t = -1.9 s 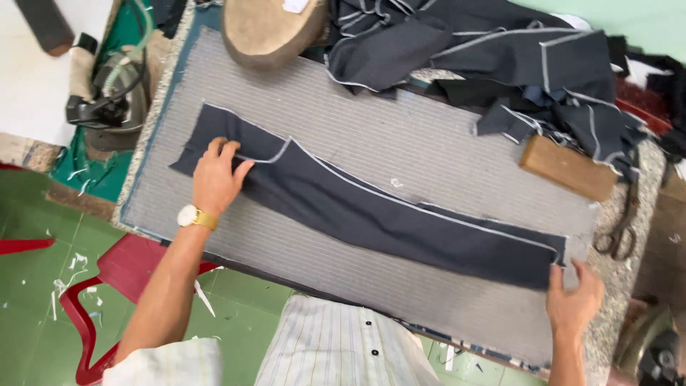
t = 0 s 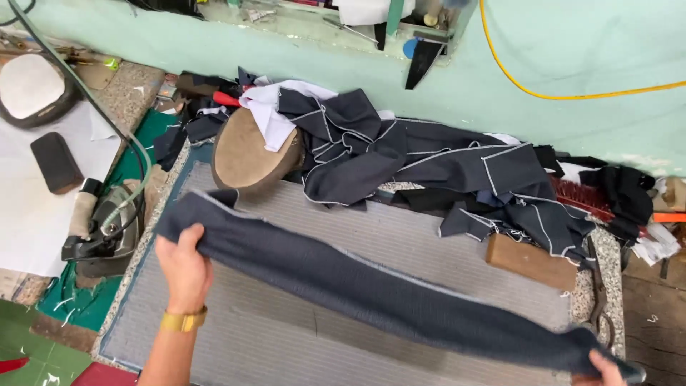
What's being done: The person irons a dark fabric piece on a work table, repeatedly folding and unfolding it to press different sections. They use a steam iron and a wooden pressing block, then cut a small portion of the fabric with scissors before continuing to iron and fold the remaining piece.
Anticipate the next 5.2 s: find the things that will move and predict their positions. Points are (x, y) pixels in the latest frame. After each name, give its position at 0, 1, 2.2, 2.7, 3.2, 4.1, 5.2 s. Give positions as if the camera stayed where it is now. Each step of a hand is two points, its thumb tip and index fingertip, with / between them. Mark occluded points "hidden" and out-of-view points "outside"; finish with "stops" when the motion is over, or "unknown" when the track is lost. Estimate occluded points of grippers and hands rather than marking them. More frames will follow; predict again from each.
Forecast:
dark trouser fabric panel with white edging: (381, 297) (425, 109) (400, 157) stops
dark trouser fabric panel with white edging: (391, 155) (391, 155) (574, 243) (477, 204) (444, 287) (364, 281) (350, 249)
left hand: (198, 223)/(192, 218) (284, 79)/(286, 75) (579, 265)/(639, 222) (395, 239)/(381, 203) (266, 287)/(265, 251) (253, 294)/(256, 290) unknown
right hand: (590, 355)/(595, 340) (609, 192)/(595, 187) (446, 205)/(451, 169) outside/(558, 221) (585, 322)/(556, 297) (477, 333)/(480, 311) (632, 370)/(632, 336)

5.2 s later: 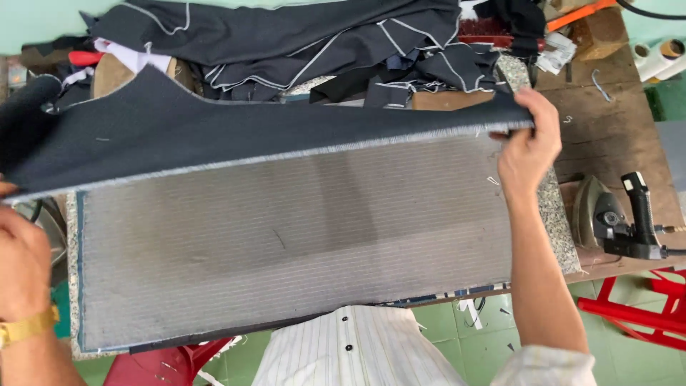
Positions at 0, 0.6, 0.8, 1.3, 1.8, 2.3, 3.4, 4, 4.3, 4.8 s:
dark trouser fabric panel with white edging: (252, 134) (306, 208) (310, 219) (307, 221) (306, 225) (301, 203) (313, 212) (312, 212) (299, 214) (276, 216)
right hand: (526, 133)/(515, 99) (481, 228)/(463, 215) (489, 233)/(477, 224) (433, 180)/(443, 159) (450, 165)/(447, 143) (473, 150)/(467, 142) (483, 232)/(471, 223) (438, 175)/(455, 156) (435, 182)/(453, 163) (363, 211)/(369, 186)

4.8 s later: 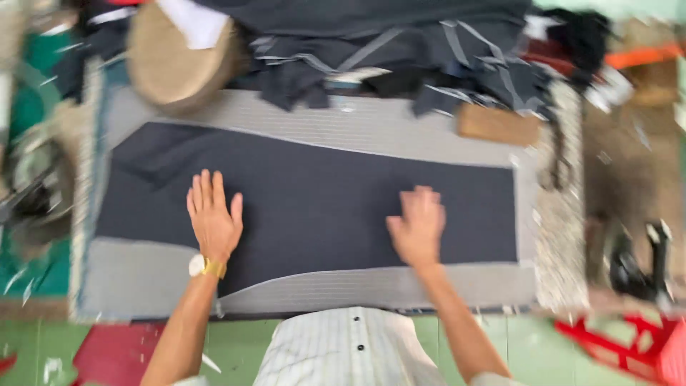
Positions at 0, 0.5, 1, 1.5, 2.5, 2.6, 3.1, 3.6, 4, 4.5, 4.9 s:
large tailor's scissors: (557, 155) (557, 155) (557, 155) (557, 155) (563, 155) (560, 155) (571, 204) (563, 246) (561, 225) (566, 224) (551, 299)
left hand: (240, 194)/(219, 174) (300, 217)/(289, 191) (313, 219)/(299, 195) (341, 224)/(329, 203) (342, 225)/(329, 203) (342, 225)/(328, 203) (341, 224)/(327, 203) (338, 223)/(325, 203) (338, 224)/(325, 205) (340, 223)/(327, 203) (343, 223)/(329, 202)
right hand: (395, 217)/(407, 194) (488, 248)/(509, 233) (548, 226)/(550, 215) (505, 188)/(514, 162) (558, 186)/(560, 172) (559, 182)/(559, 172) (567, 227)/(576, 214) (573, 265)/(567, 269) (571, 248)/(570, 241) (561, 245)/(564, 240) (551, 323)/(536, 307)

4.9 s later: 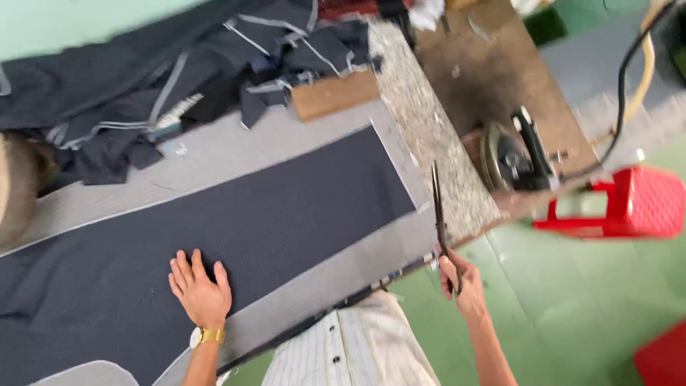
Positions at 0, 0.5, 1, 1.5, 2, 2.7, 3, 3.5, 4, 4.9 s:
large tailor's scissors: (442, 234) (420, 280) (432, 277) (485, 310) (476, 220) (245, 326) outside (183, 382) (262, 248) (406, 93)
left hand: (216, 267)/(195, 254) (217, 269)/(196, 254) (216, 269)/(194, 255) (415, 206)/(409, 179) (388, 268)/(389, 261) outside outside outside (159, 384)/(165, 384) outside
right hand: (443, 259)/(434, 247) (418, 303)/(423, 294) (422, 300)/(431, 292) (473, 331)/(472, 312) (468, 246)/(472, 232) (282, 317)/(278, 303) (236, 377)/(243, 360) (231, 365)/(229, 347) (301, 276)/(296, 256) (416, 113)/(419, 101)

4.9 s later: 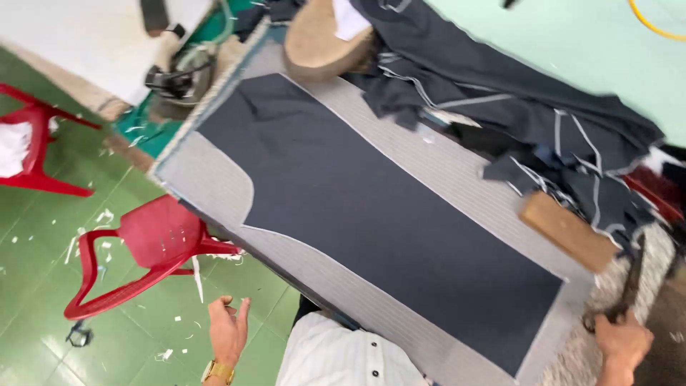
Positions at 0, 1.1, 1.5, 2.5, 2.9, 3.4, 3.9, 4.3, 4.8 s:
dark trouser fabric panel with white edging: (364, 214) (353, 249) (351, 255) (340, 248) (323, 249) (350, 192) (352, 196) (371, 161) (380, 183)
left hand: (248, 300)/(232, 297) (354, 289)/(366, 294) (333, 240)/(342, 241) (285, 311)/(310, 319) (231, 202)/(241, 212) (304, 164)/(301, 146) (320, 234)/(324, 224) (318, 129)/(318, 132) (305, 163)/(311, 160)
right hand: (604, 313)/(617, 308) (466, 247)/(481, 236) (600, 243)/(634, 267) (388, 266)/(379, 250) (464, 302)/(467, 291) (487, 275)/(503, 270) (443, 283)/(457, 265) (541, 222)/(543, 204) (483, 305)/(490, 277)

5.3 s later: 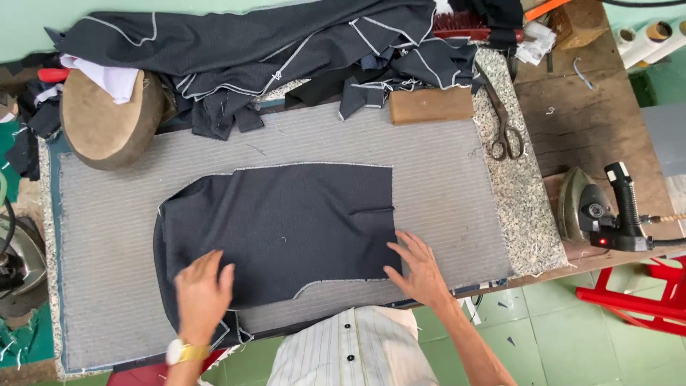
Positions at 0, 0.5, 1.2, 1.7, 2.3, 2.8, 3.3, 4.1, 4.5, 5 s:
steam iron with black handle: (600, 211) (600, 211) (610, 206) (607, 208) (587, 223) (453, 203) (436, 205) (321, 162) (255, 163) (325, 173)
left hand: (230, 268)/(223, 256) (300, 262)/(292, 245) (304, 262)/(278, 243) (302, 260)/(277, 240) (302, 260)/(277, 241) (307, 247)/(286, 225) (307, 244)/(290, 220) (276, 193)/(262, 169) (260, 222)/(241, 208) (269, 230)/(247, 216)
right hand: (385, 269)/(386, 246) (404, 259)/(398, 251) (593, 198)/(613, 179) (605, 187)/(617, 174) (578, 199)/(585, 200) (429, 184)/(449, 173) (416, 188)/(438, 181) (307, 174)/(316, 161) (227, 179)/(247, 166) (292, 171)/(318, 169)

